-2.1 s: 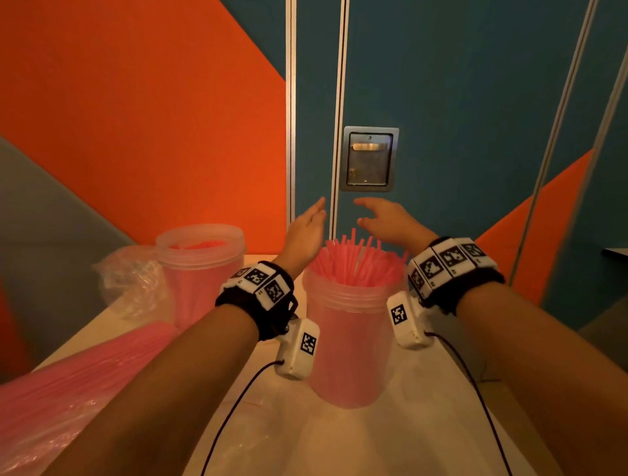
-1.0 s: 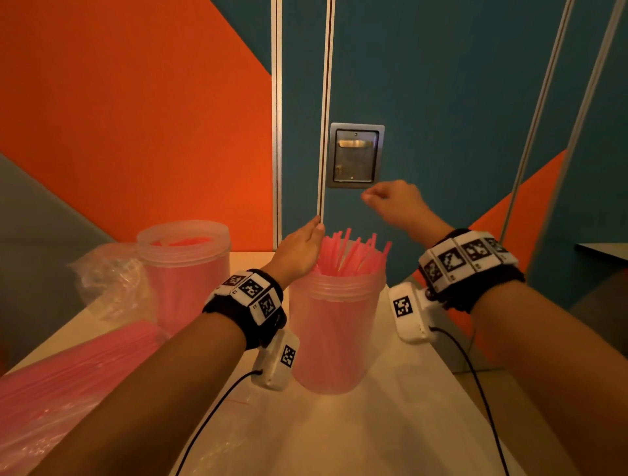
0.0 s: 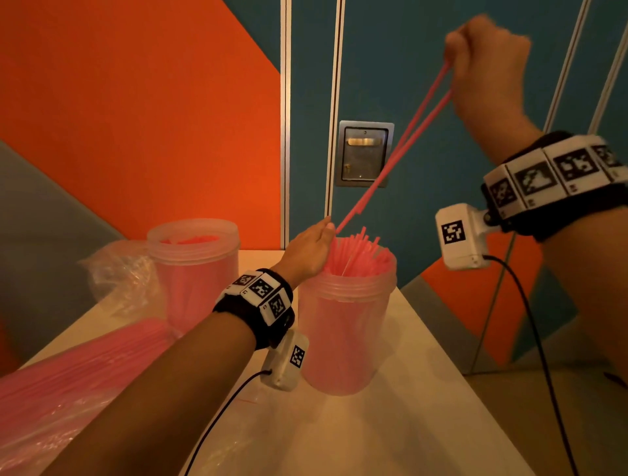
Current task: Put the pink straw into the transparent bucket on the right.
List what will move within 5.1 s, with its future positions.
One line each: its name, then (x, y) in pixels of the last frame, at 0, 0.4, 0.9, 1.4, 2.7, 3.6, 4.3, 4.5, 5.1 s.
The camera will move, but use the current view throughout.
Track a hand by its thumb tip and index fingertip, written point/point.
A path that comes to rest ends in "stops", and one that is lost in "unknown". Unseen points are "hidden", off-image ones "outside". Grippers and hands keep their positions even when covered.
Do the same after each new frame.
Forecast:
clear plastic bag of pink straws: (71, 383) (71, 383) (71, 383) (71, 383) (46, 375) (65, 405) (72, 390) (73, 402) (99, 403)
pair of pink straws: (400, 149) (382, 212) hidden hidden hidden hidden hidden hidden hidden
left hand: (332, 223)/(330, 216) (331, 222)/(336, 226) (344, 237)/(347, 223) (285, 239)/(285, 229) (53, 347)/(51, 358) (60, 344)/(42, 343) (41, 406)/(58, 388) (5, 414)/(52, 391) (21, 408)/outside
right hand: (458, 30)/(453, 46) (391, 148)/(391, 163) (335, 277)/(329, 233) (302, 277)/(321, 202) (103, 431)/(91, 363) (184, 349)/(196, 323) (204, 346)/(195, 352) (204, 346)/(199, 345) (205, 355)/(209, 356)

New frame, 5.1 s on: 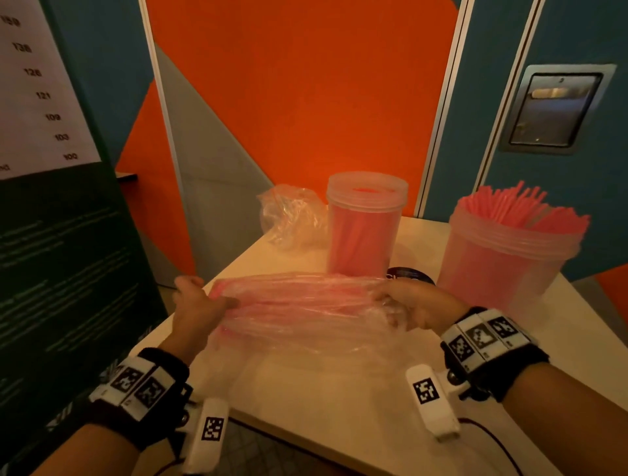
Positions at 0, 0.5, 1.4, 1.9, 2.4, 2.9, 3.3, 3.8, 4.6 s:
clear plastic bag of pink straws: (302, 309) (302, 306) (301, 301) (301, 309) (293, 313) (294, 297) (292, 289) (295, 290) (312, 299)
left hand: (239, 298)/(203, 282) (224, 303)/(241, 308) (278, 314)/(242, 255) (257, 298)/(267, 285) (271, 305)/(277, 308) (273, 294)/(279, 255) (256, 312)/(258, 296) (263, 314)/(265, 288) (269, 315)/(281, 298)
right hand: (368, 297)/(369, 299) (356, 278)/(351, 250) (366, 295)/(361, 278) (371, 321)/(366, 318) (295, 299)/(287, 308) (330, 323)/(325, 287) (268, 300)/(260, 286) (282, 299)/(277, 298) (315, 262)/(314, 248)

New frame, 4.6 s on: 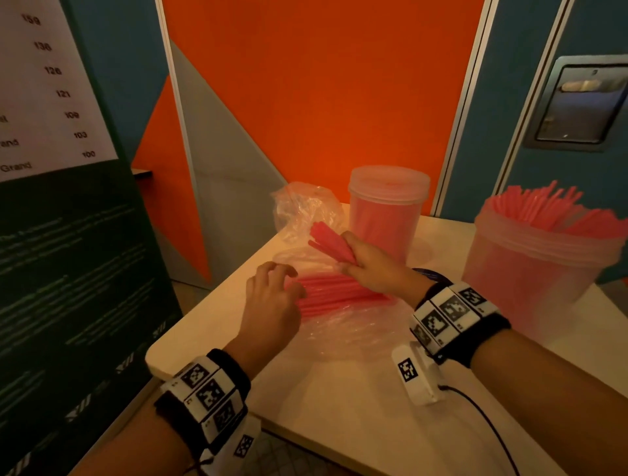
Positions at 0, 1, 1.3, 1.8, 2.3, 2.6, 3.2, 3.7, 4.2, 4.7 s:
clear plastic bag of pink straws: (334, 304) (329, 301) (342, 306) (350, 317) stops
bundle of pink straws: (343, 251) (391, 279) (405, 258) (410, 238) (444, 253) (482, 298) (520, 304) (513, 304) (520, 308) (507, 310)
left hand: (285, 317)/(298, 299) (357, 302)/(356, 299) (352, 296)/(353, 295) (335, 225)/(332, 231) (425, 243)/(426, 244) (509, 313)/(474, 272) (554, 313)/(524, 286) (542, 309)/(517, 273) (538, 337)/(523, 298) (526, 344)/(500, 308)
right hand: (333, 264)/(333, 249) (394, 301)/(401, 283) (400, 272)/(413, 266) (396, 250)/(407, 239) (414, 199)/(420, 179) (460, 256)/(470, 232) (504, 252)/(526, 239) (490, 254)/(528, 231) (515, 234)/(615, 168) (506, 224)/(508, 221)

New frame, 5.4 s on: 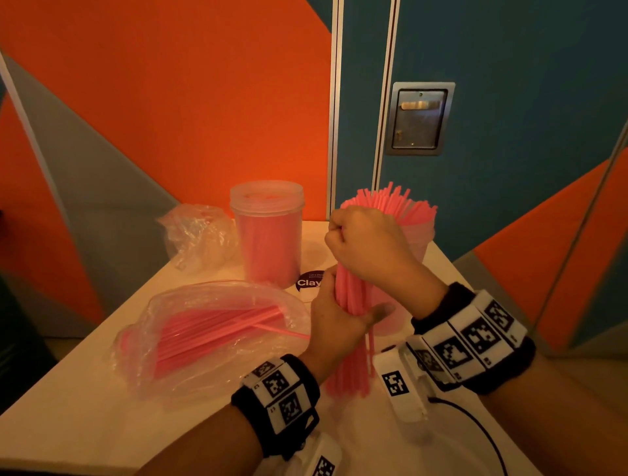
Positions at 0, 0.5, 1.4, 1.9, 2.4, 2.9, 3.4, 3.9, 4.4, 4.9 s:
clear plastic bag of pink straws: (208, 336) (208, 336) (208, 336) (208, 336) (208, 336) (208, 336) (208, 336) (208, 336) (220, 329) (200, 329)
bundle of pink straws: (351, 302) (348, 301) (365, 224) (511, 56) (410, 197) hidden hidden hidden hidden hidden
single pink straw: (298, 336) (298, 336) (298, 336) (330, 349) (323, 350) (322, 351) (322, 352) (315, 348) (262, 324) hidden
left hand: (390, 307)/(357, 269) (371, 303)/(359, 285) (400, 261)/(371, 196) (319, 344)/(329, 317) (312, 346)/(327, 334) (318, 347)/(319, 338) (316, 348)/(324, 342) (276, 317)/(273, 311) (200, 328)/(211, 325) (164, 354)/(175, 350)
right hand: (334, 226)/(333, 237) (320, 238)/(326, 245) (343, 184)/(357, 168) outside (388, 176)/(399, 167) (368, 160)/(440, 88) (356, 179)/(360, 162) (316, 212)/(316, 204) (298, 320)/(282, 317) (195, 342)/(188, 333)

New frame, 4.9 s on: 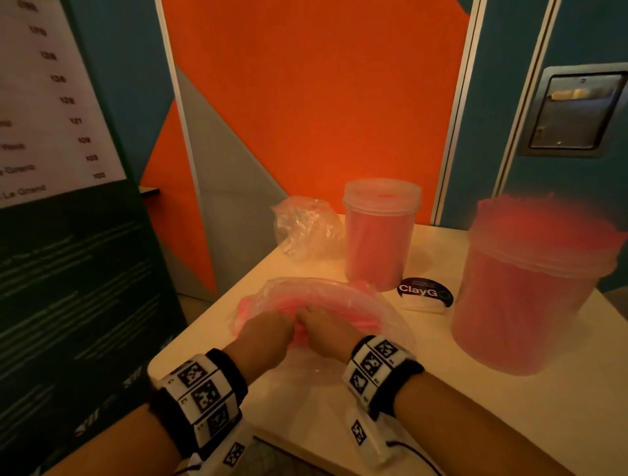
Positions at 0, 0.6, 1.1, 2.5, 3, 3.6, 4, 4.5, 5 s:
clear plastic bag of pink straws: (316, 316) (309, 324) (314, 325) (294, 316) (308, 332) (333, 318) (334, 324) stops
bundle of pink straws: hidden hidden (284, 334) (370, 288) (359, 297) (390, 272) (414, 271) (507, 294) (522, 322)
left hand: (281, 331)/(288, 330) (273, 346)/(280, 311) (278, 348)/(290, 301) (339, 329)/(341, 326) (334, 336)/(339, 330) (335, 314)/(343, 301) (371, 238)/(358, 236) (490, 226)/(484, 231) (535, 273)/(509, 271)
right hand: (307, 326)/(299, 317) (281, 340)/(280, 330) (292, 330)/(288, 338) (369, 314)/(366, 296) (374, 311)/(368, 296) (405, 294)/(401, 280) (383, 239)/(402, 214) (474, 254)/(489, 241) (496, 298)/(508, 272)

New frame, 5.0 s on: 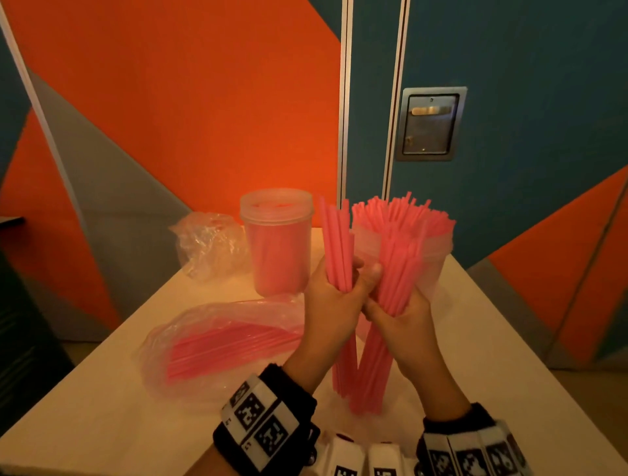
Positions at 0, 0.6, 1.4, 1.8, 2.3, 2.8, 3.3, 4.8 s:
bundle of pink straws: (378, 309) (357, 324) (342, 303) (341, 297) (335, 315) (332, 316) (337, 325) (433, 151)
left hand: (381, 266)/(366, 266) (388, 313)/(362, 272) (376, 283)/(362, 261) (374, 281)/(354, 270) (362, 313)/(345, 283) (354, 313)/(345, 289) (370, 312)/(345, 285) (437, 169)/(407, 152)
right hand: (358, 291)/(365, 267) (337, 311)/(337, 283) (316, 315)/(359, 239) (310, 353)/(321, 307) (303, 374)/(310, 333) (318, 157)/(318, 173) (310, 244)/(310, 252) (396, 145)/(419, 126)

